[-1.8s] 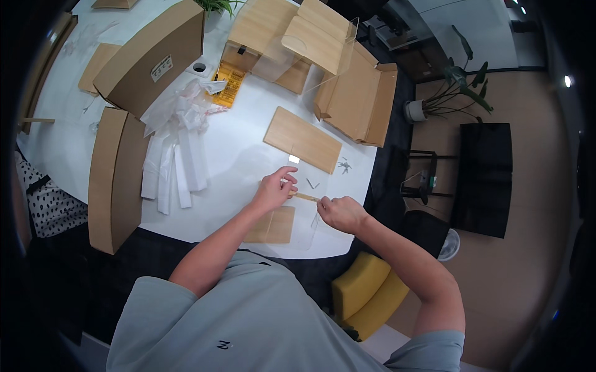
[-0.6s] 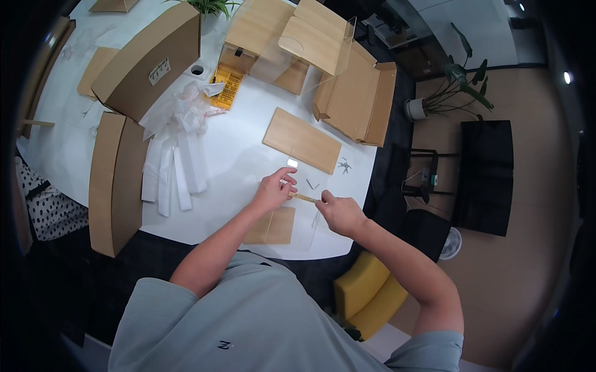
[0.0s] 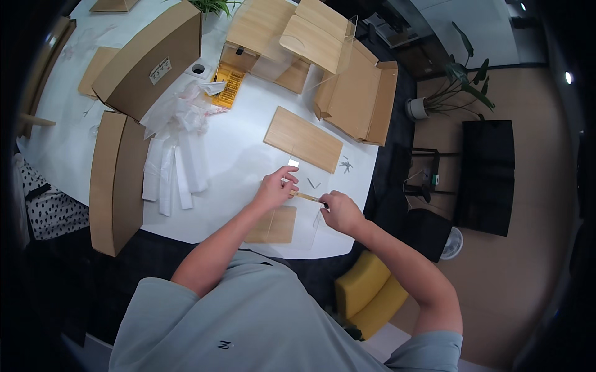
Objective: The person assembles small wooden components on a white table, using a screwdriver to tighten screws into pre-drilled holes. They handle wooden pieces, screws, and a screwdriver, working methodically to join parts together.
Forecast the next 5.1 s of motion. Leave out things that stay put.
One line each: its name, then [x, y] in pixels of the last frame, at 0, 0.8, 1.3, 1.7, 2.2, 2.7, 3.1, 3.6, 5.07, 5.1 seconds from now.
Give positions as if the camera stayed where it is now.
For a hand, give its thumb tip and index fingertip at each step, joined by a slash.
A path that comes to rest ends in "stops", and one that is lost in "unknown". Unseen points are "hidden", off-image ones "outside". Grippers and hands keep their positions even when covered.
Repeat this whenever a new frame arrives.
small black-handled screwdriver: [325, 205] [324, 204] [332, 200] [326, 200] [318, 199] [310, 199] [315, 198] hidden hidden hidden
right hand: [326, 208]/[323, 202] [326, 213]/[327, 207] [328, 203]/[324, 200] [314, 203]/[312, 201] [315, 207]/[313, 203] [311, 202]/[309, 198] [315, 204]/[312, 198] stops

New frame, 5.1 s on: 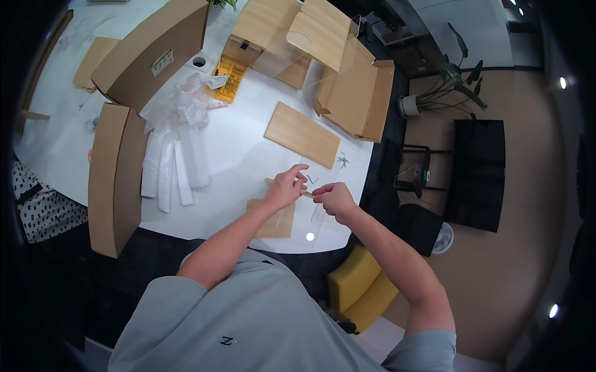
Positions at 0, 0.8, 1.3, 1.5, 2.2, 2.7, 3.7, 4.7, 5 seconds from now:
small black-handled screwdriver: hidden [318, 197] hidden hidden hidden hidden [317, 189] [350, 190] [338, 195]
left hand: [301, 181]/[307, 168] [301, 181]/[308, 168] [301, 180]/[308, 168] [301, 180]/[307, 168] [300, 180]/[305, 161] [300, 180]/[302, 156] [301, 177]/[302, 155] [295, 179]/[294, 156] [289, 179]/[288, 156]
right hand: [317, 200]/[313, 194] [317, 202]/[315, 196] [318, 198]/[313, 194] [318, 203]/[320, 201] [318, 204]/[320, 203] [317, 204]/[315, 199] [317, 194]/[314, 194] [342, 192]/[339, 189] [333, 198]/[331, 195]

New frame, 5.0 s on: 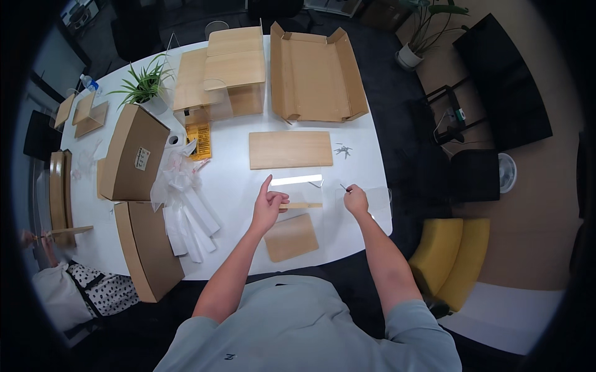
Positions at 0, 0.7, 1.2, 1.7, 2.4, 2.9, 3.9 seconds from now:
small black-handled screwdriver: [346, 188] [328, 176] [328, 181] stops
L-shaped metal hex key: [315, 185] [315, 185] [325, 192] [337, 201] [329, 216] [328, 211] [315, 201]
left hand: [279, 197]/[271, 177] [270, 200]/[262, 186] [270, 199]/[266, 188] [280, 196]/[278, 184] [284, 195]/[282, 182] stops
right hand: [348, 192]/[347, 189] [322, 186]/[320, 182] [322, 189]/[322, 187] [345, 203]/[340, 200] [336, 214]/[330, 213] [336, 202]/[338, 202] [322, 201]/[329, 200]

